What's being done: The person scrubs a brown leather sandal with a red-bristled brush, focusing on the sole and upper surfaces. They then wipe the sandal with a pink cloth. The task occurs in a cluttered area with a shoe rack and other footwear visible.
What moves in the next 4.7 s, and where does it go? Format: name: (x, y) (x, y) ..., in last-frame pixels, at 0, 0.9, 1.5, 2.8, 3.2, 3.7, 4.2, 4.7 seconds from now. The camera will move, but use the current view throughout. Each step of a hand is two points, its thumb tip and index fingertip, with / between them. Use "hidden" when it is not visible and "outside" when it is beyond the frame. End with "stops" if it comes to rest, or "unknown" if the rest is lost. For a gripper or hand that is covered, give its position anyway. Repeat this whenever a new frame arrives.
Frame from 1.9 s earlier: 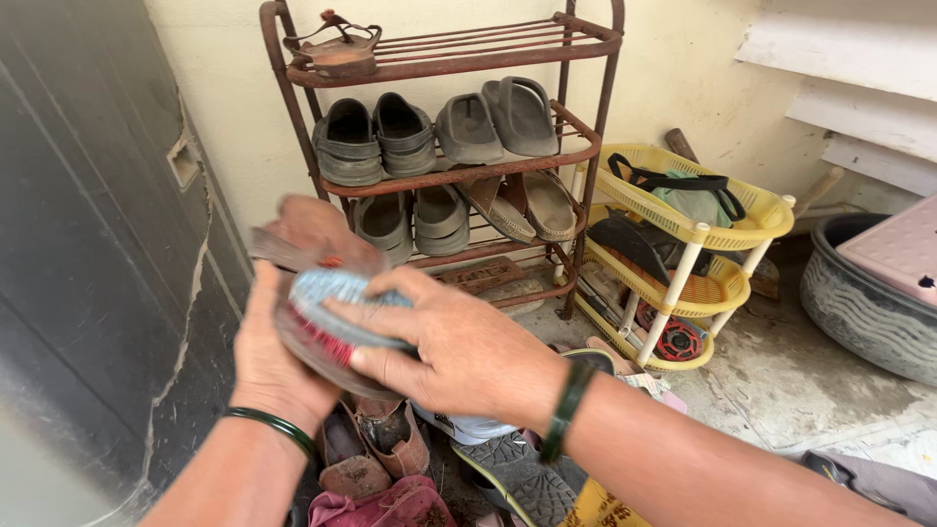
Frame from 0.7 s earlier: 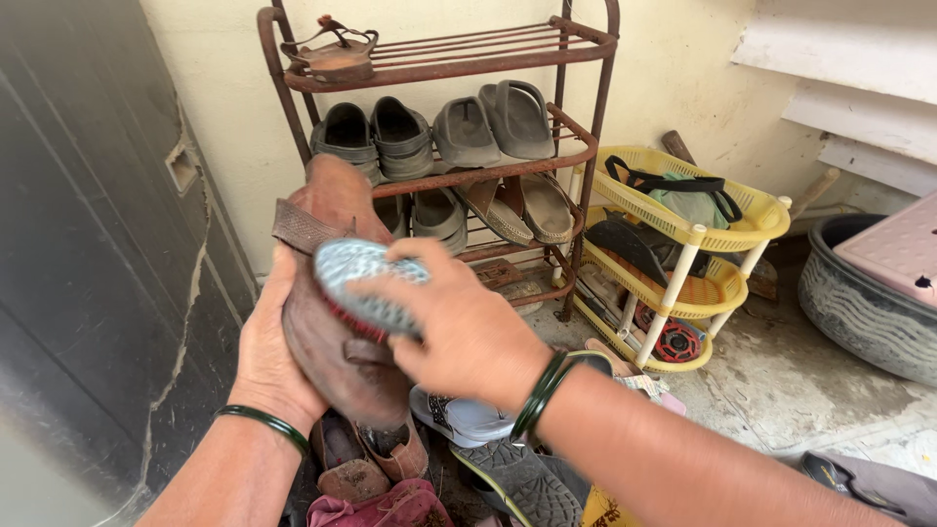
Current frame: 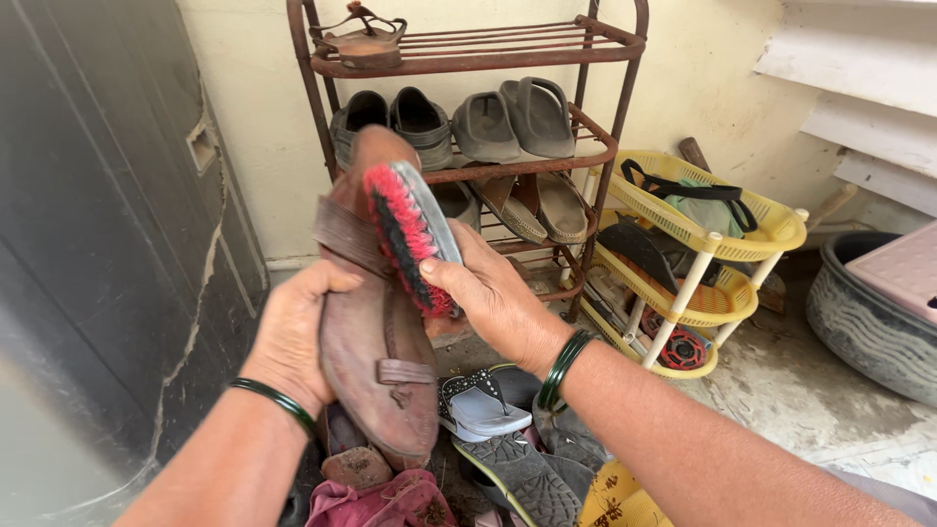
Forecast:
brown leather sandal: (375, 296) (388, 326) (473, 303) (381, 274) (362, 285) (377, 279) (354, 276) (330, 259)
red-bristled scrub brush: (414, 239) (442, 249) (478, 204) (402, 308) (422, 327) (402, 332) (422, 336) (419, 335)
left hand: (352, 275)/(379, 254) (365, 292)/(405, 284) (439, 307)/(408, 239) (329, 247)/(352, 237) (310, 262)/(323, 248) (314, 250)/(334, 247) (294, 258)/(300, 242) (265, 238)/(270, 238)
right hand: (423, 262)/(417, 222) (449, 291)/(423, 229) (473, 244)/(481, 195) (396, 357)/(393, 293) (429, 369)/(417, 319) (427, 388)/(400, 330) (447, 389)/(419, 331) (448, 393)/(416, 330)

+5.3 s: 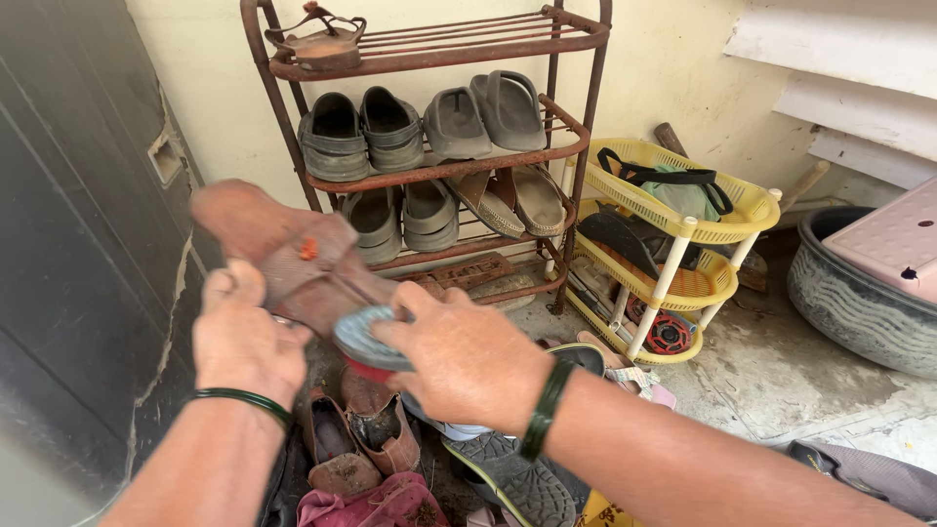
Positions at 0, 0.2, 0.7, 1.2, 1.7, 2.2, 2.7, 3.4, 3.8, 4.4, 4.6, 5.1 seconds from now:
brown leather sandal: (312, 275) (315, 277) (286, 275) (307, 271) (347, 268) (302, 247) (332, 250) (331, 261) (317, 253) (335, 253) (328, 252) (342, 255)
red-bristled scrub brush: (378, 340) (364, 332) (387, 328) (450, 270) (457, 245) (412, 294) (408, 261) (432, 301) (431, 297) (421, 269) (435, 297) (472, 263)
left hand: (245, 263)/(248, 267) (251, 271)/(257, 266) (204, 267)/(213, 261) (211, 265)/(224, 263) (318, 264)/(260, 255) (293, 267)/(307, 265) (325, 282)/(324, 265) (315, 296)/(317, 279) (314, 292)/(310, 274) (331, 295)/(328, 275) (327, 295)/(322, 272) (334, 287)/(340, 274)
right hand: (400, 393)/(375, 330) (388, 387)/(365, 325) (418, 389)/(384, 324) (444, 262)/(445, 259) (444, 296)/(443, 251) (423, 270)/(414, 278) (410, 305)/(404, 251) (444, 347)/(405, 290) (441, 344)/(405, 287) (439, 327)/(414, 265) (452, 343)/(411, 285) (490, 312)/(466, 260)

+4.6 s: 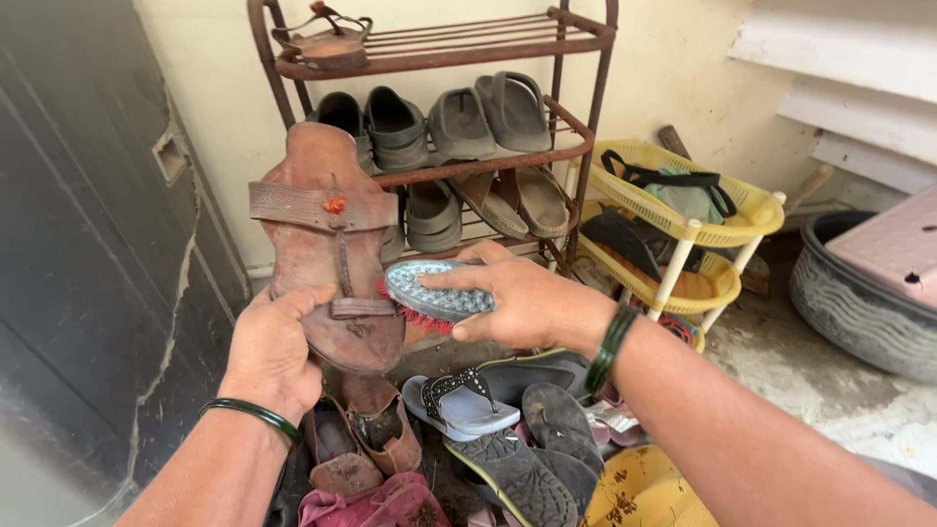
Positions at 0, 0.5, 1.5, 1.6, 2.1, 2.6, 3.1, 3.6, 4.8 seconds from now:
brown leather sandal: (329, 246) (344, 249) (303, 229) (298, 235) (281, 235) (303, 235) (367, 269) (391, 351) (422, 343)
red-bristled scrub brush: (436, 293) (473, 260) (374, 313) (400, 294) (452, 280) (443, 269) (357, 352) (383, 343) (442, 270)
left hand: (327, 289)/(322, 266) (335, 282)/(340, 269) (281, 257)/(293, 255) (278, 255)/(282, 253) (258, 261)/(271, 252) (280, 253)/(295, 246) (319, 297)/(347, 298) (353, 332)/(381, 341) (368, 325)/(375, 296)
right hand: (453, 339)/(412, 281) (490, 309)/(467, 257) (398, 376)/(353, 320) (435, 351)/(387, 307) (476, 328)/(446, 286) (449, 306)/(479, 222) (364, 424)/(405, 333) (401, 372)/(378, 330) (452, 244)/(418, 258)

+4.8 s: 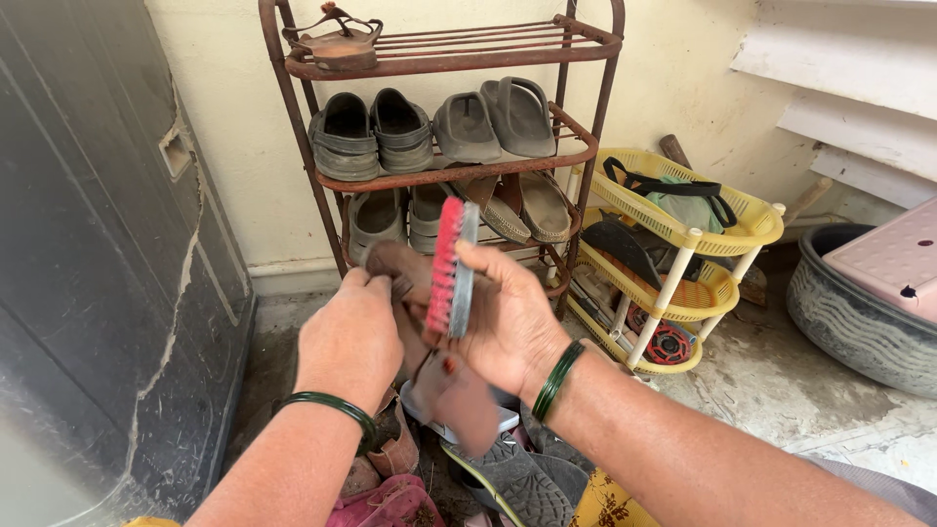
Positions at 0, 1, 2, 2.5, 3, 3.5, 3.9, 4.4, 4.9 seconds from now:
brown leather sandal: (429, 340) (418, 356) (399, 410) (376, 409) (431, 399) (452, 301) (429, 311) (406, 304) (407, 303)
red-bristled scrub brush: (452, 268) (433, 289) (393, 297) (406, 302) (425, 301) (413, 306) (410, 317) (410, 322) (408, 300)
left hand: (374, 320)/(382, 292) (386, 301)/(394, 294) (364, 330)/(359, 331) (378, 340)/(372, 318) (367, 343)/(364, 355) (332, 281)/(392, 315) (326, 268)/(372, 309) (327, 265)/(365, 306) (336, 256)/(380, 294)
right hand: (465, 242)/(428, 255) (436, 270)/(410, 285) (385, 321)/(395, 285) (400, 313)/(400, 296) (415, 300)/(427, 253) (404, 336)/(404, 279) (395, 354)/(400, 296) (394, 358)/(404, 307) (381, 313)/(392, 256)

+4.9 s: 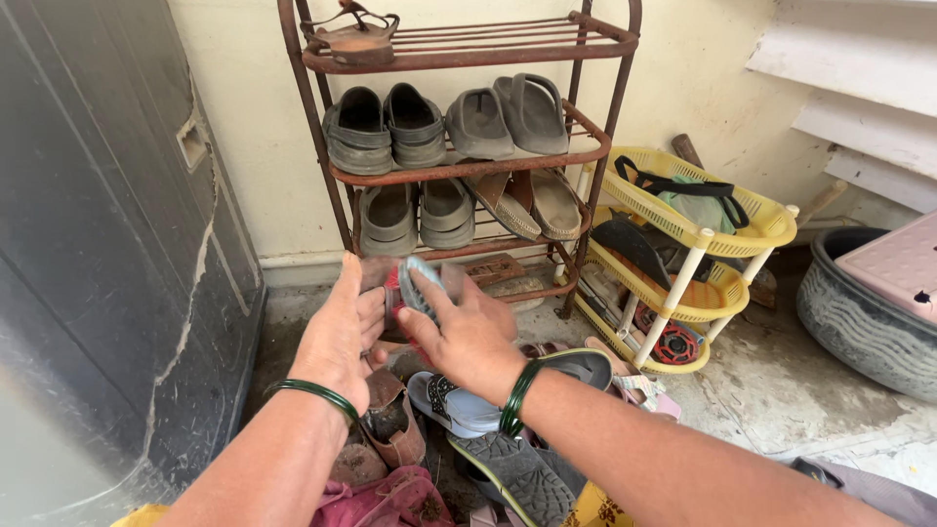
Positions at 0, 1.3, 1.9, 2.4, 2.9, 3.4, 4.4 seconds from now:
brown leather sandal: (417, 300) (430, 289) (432, 277) (446, 281) (424, 284) (433, 275) (448, 333)
red-bristled scrub brush: (419, 297) (435, 282) (486, 264) (435, 279) (473, 273) (439, 280) (451, 270)
left hand: (349, 253)/(390, 291) (350, 240)/(395, 280) (341, 259)/(365, 268) (369, 262)/(375, 274) (366, 280)/(372, 277) (377, 285)/(384, 277) (404, 300)/(403, 298)
right hand: (393, 310)/(403, 254) (417, 316)/(431, 252) (486, 256)/(500, 236) (447, 335)/(434, 266) (467, 318)/(468, 255) (437, 333)/(427, 259) (460, 319)/(441, 258)

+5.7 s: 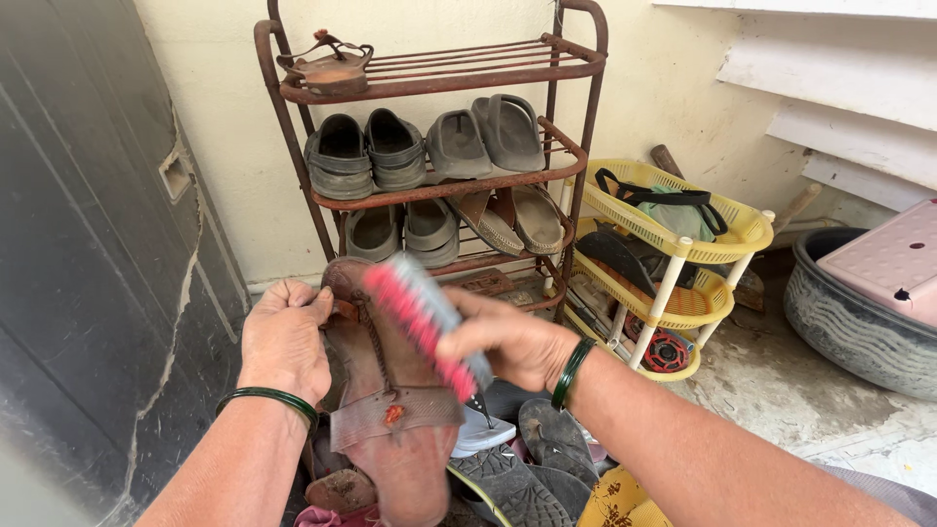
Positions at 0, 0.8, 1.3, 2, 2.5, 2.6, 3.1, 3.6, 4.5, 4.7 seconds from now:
brown leather sandal: (392, 392) (399, 358) (391, 369) (376, 369) (403, 377) (407, 378) (414, 384) (410, 392) stops
red-bristled scrub brush: (426, 325) (440, 305) (433, 314) (429, 310) (449, 261) (446, 269) (448, 267) (419, 285) (420, 283) (449, 271)
left hand: (334, 296)/(304, 302) (388, 283)/(391, 273) (393, 280)/(392, 274) (376, 272)/(352, 296) (377, 292)/(349, 308) (380, 291)/(356, 309) (388, 300)/(361, 309) stops
right hand: (448, 347)/(412, 305) (449, 315)/(422, 293) (441, 326)/(412, 301) (440, 318)/(413, 302) (440, 301)/(461, 212) (433, 313)/(435, 241) (442, 311)/(431, 251) (437, 337)/(400, 289) (432, 335)/(394, 281) (450, 321)/(432, 264)

